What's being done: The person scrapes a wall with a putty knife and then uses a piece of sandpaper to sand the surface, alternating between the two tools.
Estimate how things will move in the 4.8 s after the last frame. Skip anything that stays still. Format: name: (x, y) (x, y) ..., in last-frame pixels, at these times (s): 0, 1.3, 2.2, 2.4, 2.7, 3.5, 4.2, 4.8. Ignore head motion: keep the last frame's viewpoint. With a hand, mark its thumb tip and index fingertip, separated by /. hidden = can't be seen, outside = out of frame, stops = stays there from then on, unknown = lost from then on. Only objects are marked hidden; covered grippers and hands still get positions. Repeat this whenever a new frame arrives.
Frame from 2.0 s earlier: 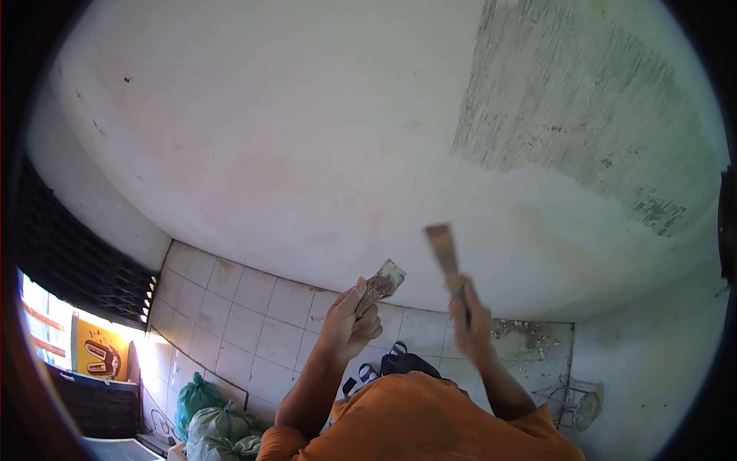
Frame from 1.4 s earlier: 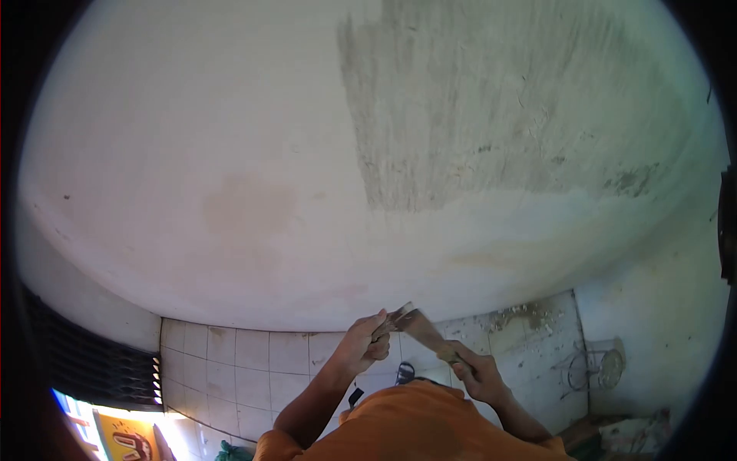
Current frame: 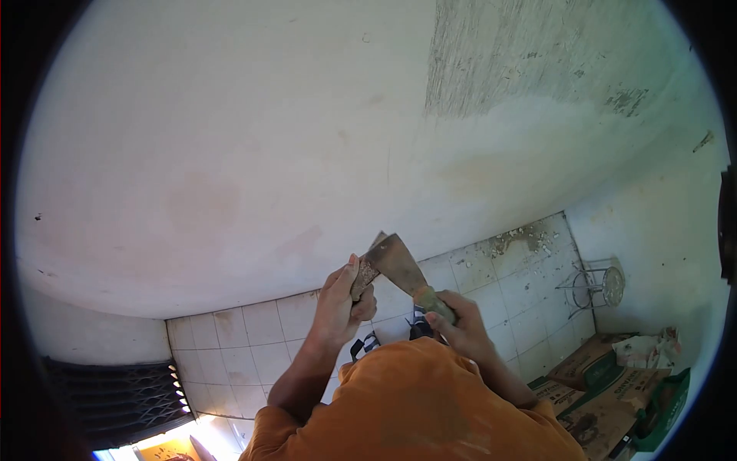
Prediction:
putty knife with green handle: (416, 284) (448, 263) (438, 300) (475, 264) (453, 286) (438, 289) (420, 282) (405, 301)
folded brown sandpaper: (367, 267) (400, 286) (394, 273) (377, 272) (372, 271) (378, 266) (368, 268) (377, 282)
left hand: (347, 259)/(377, 262) (390, 281)/(396, 259) (371, 280)/(387, 271) (359, 275)/(368, 267) (358, 275)/(364, 267) (360, 267)/(371, 267) (352, 271)/(367, 273) (345, 283)/(367, 283)
right hand: (430, 316)/(425, 296) (454, 289)/(454, 261) (459, 326)/(465, 315) (478, 299)/(487, 295) (468, 311)/(481, 304) (454, 313)/(466, 308) (438, 303)/(452, 294) (426, 317)/(444, 302)

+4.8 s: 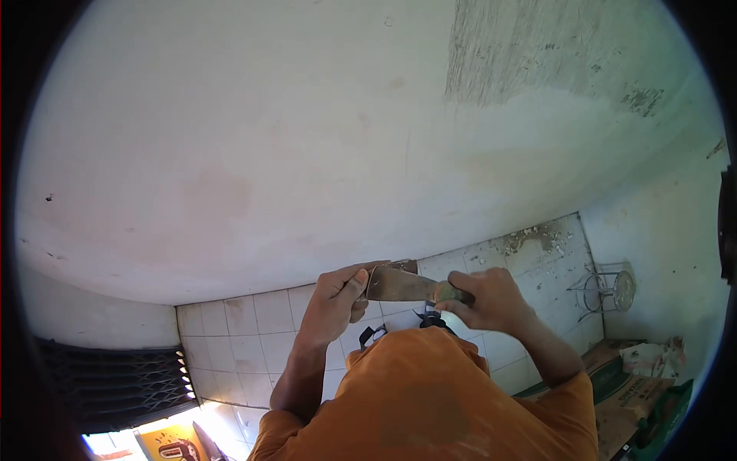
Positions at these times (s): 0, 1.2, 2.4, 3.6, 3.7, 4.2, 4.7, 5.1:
putty knife with green handle: (419, 289) (415, 268) (433, 313) (477, 237) (533, 196) (555, 16) (555, 2) outside
folded brown sandpaper: (391, 269) (319, 298) (328, 345) (551, 264) (601, 256) (631, 92) (653, 77) (665, 73)
left hand: (359, 267)/(381, 269) (303, 295)/(320, 296) (305, 340)/(319, 351) (530, 260)/(548, 227) (568, 242)/(595, 215) (572, 54)/(597, 37) (598, 43)/(600, 16) (608, 37)/(605, 12)
right hand: (440, 307)/(458, 292) (430, 284)/(442, 277) (453, 322)/(448, 311) (505, 284)/(497, 277) (532, 235)/(518, 220) (585, 72)/(579, 107) (607, 63)/(572, 72) (609, 72)/(569, 86)

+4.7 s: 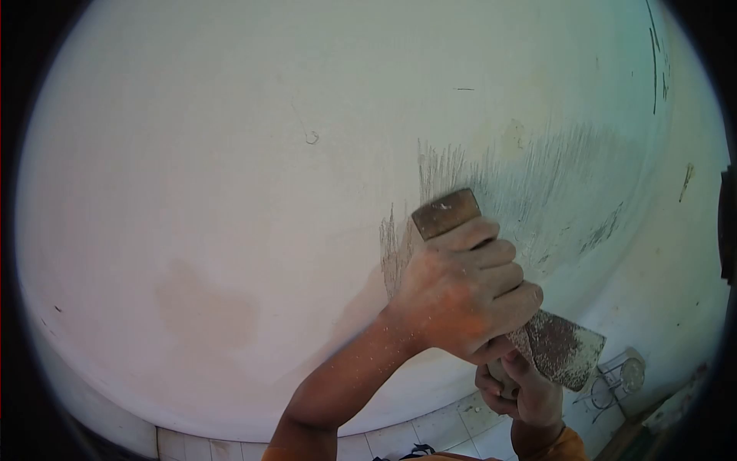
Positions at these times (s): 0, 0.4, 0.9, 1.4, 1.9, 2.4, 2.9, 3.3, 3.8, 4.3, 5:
putty knife with green handle: (472, 286) (478, 280) (475, 288) (479, 271) (478, 273) (469, 293) (466, 286) (463, 295) (462, 289) (484, 251) (481, 271)
folded brown sandpaper: (556, 346) (564, 352) (560, 346) (580, 322) (578, 325) (556, 348) (561, 344) (558, 362) (557, 350) (603, 299) (592, 311)
left hand: (505, 327)/(510, 303) (513, 326)/(514, 302) (509, 328)/(515, 302) (512, 316)/(522, 282) (516, 317)/(516, 287) (503, 329)/(507, 304) (506, 336)/(504, 307) (500, 335)/(511, 302) (494, 332)/(499, 307) (528, 295)/(529, 256) (513, 311)/(516, 278)
right hand: (511, 343)/(486, 343) (511, 352)/(479, 361) (507, 341)/(479, 356) (517, 336)/(482, 340) (511, 339)/(479, 341) (505, 350)/(475, 356) (502, 348)/(472, 372) (504, 354)/(473, 368) (501, 355)/(471, 368) (530, 324)/(494, 323) (523, 338)/(486, 328)

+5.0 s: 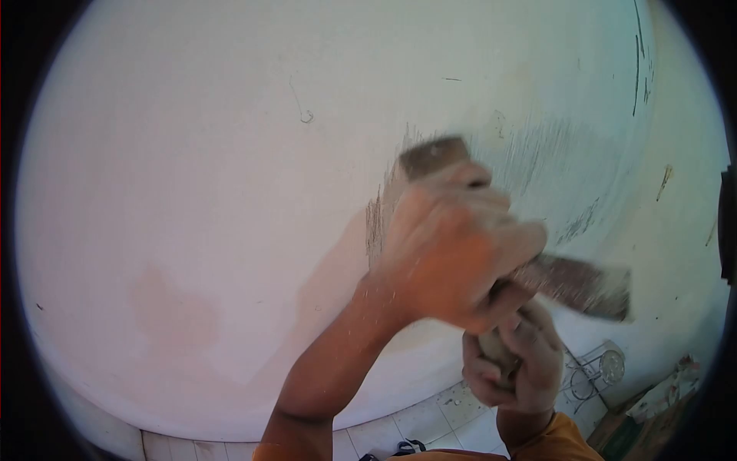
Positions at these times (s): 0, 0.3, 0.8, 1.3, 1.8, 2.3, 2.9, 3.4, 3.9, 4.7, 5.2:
putty knife with green handle: (468, 249) (465, 253) (460, 242) (442, 275) (449, 242) (447, 260) (432, 278) (436, 287) (441, 250) (453, 255) (464, 236)
folded brown sandpaper: (576, 285) (570, 291) (574, 277) (539, 322) (575, 277) (559, 291) (541, 329) (529, 331) (559, 293) (557, 272) (581, 221)
left hand: (499, 287)/(501, 255) (502, 287)/(502, 258) (494, 286)/(498, 250) (485, 309)/(482, 278) (491, 278)/(478, 254) (483, 288)/(478, 270) (467, 315)/(462, 293) (476, 321)/(475, 289) (483, 289)/(478, 259) (484, 269)/(482, 252) (495, 256)/(501, 219)
right hand: (511, 312)/(473, 306) (504, 314)/(468, 313) (496, 307)/(464, 307) (486, 331)/(454, 324) (503, 305)/(460, 301) (496, 315)/(460, 314) (469, 338)/(439, 331) (467, 343)/(439, 344) (485, 318)/(446, 314) (499, 305)/(448, 283) (523, 290)/(461, 272)

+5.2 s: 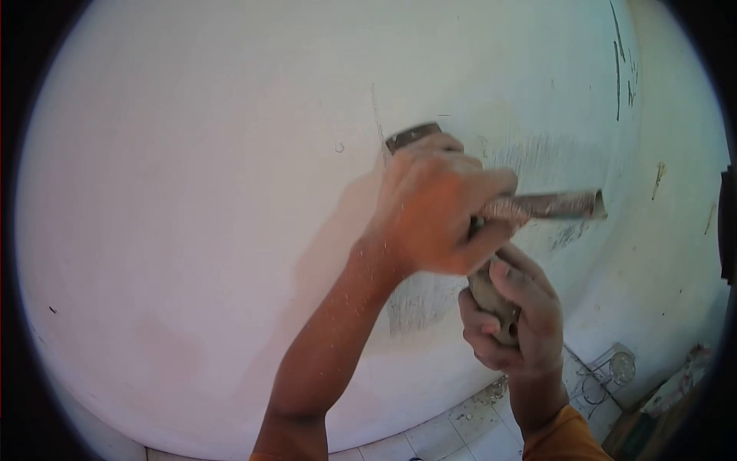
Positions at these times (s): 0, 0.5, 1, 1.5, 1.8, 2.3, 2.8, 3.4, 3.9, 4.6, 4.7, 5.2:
putty knife with green handle: (456, 226) (453, 240) (459, 174) (446, 264) (445, 249) (445, 218) (455, 213) (474, 198) (468, 228) (470, 197) (471, 166) (468, 383)
folded brown sandpaper: (544, 207) (532, 237) (535, 122) (526, 264) (522, 247) (536, 187) (540, 185) (554, 159) (540, 212) (541, 152) (518, 91) (402, 391)
left hand: (481, 241)/(483, 213) (497, 236)/(484, 218) (498, 170)/(488, 145) (497, 255)/(473, 244) (483, 258)/(470, 236) (499, 206)/(472, 200) (499, 192)/(471, 193) (520, 182)/(492, 177) (497, 223)/(491, 198) (498, 176)/(496, 165) (491, 132)/(500, 108) (423, 389)/(420, 375)
right hand: (500, 257)/(456, 252) (494, 266)/(453, 255) (506, 194)/(450, 178) (478, 293)/(442, 284) (478, 286)/(443, 287) (487, 252)/(442, 243) (491, 247)/(449, 232) (521, 222)/(476, 212) (503, 256)/(463, 236) (507, 216)/(465, 202) (509, 191)/(463, 174) (478, 396)/(466, 398)

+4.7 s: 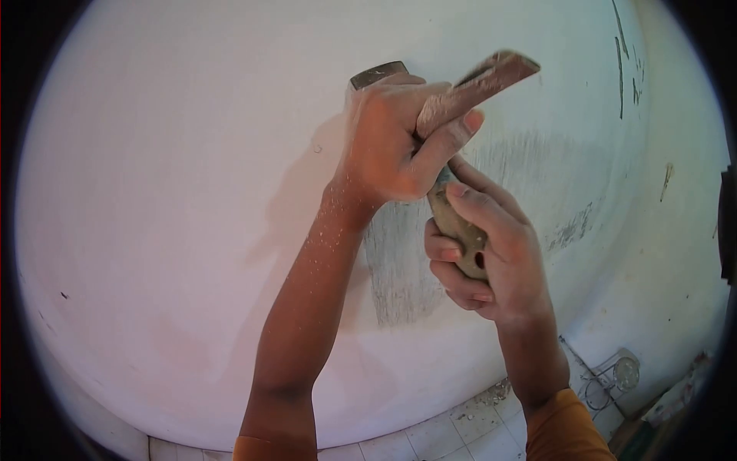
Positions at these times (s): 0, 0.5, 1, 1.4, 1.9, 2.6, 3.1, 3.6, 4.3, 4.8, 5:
putty knife with green handle: (426, 164) (455, 379) (447, 354) (409, 265) (423, 259) (407, 255) (420, 246) (417, 253) (409, 214) (411, 226) (407, 194)
folded brown sandpaper: (477, 89) (386, 382) (420, 384) (355, 308) (382, 314) (367, 311) (377, 291) (377, 311) (348, 270) (361, 282) (336, 241)
left hand: (448, 130)/(461, 107) (407, 382)/(405, 368) (431, 388)/(430, 383) (373, 317)/(386, 305) (410, 327)/(407, 292) (398, 316)/(396, 288) (409, 309)/(419, 297) (410, 322)/(403, 294) (404, 293)/(386, 267) (409, 296)/(395, 272) (404, 275)/(385, 251)
right hand: (456, 186)/(420, 171) (463, 394)/(452, 394) (460, 382)/(452, 356) (408, 293)/(377, 286) (412, 257)/(391, 240) (413, 273)/(391, 266) (405, 260)/(424, 240) (409, 271)/(424, 251) (393, 232)/(425, 219) (392, 235)/(417, 227) (389, 199)/(418, 194)

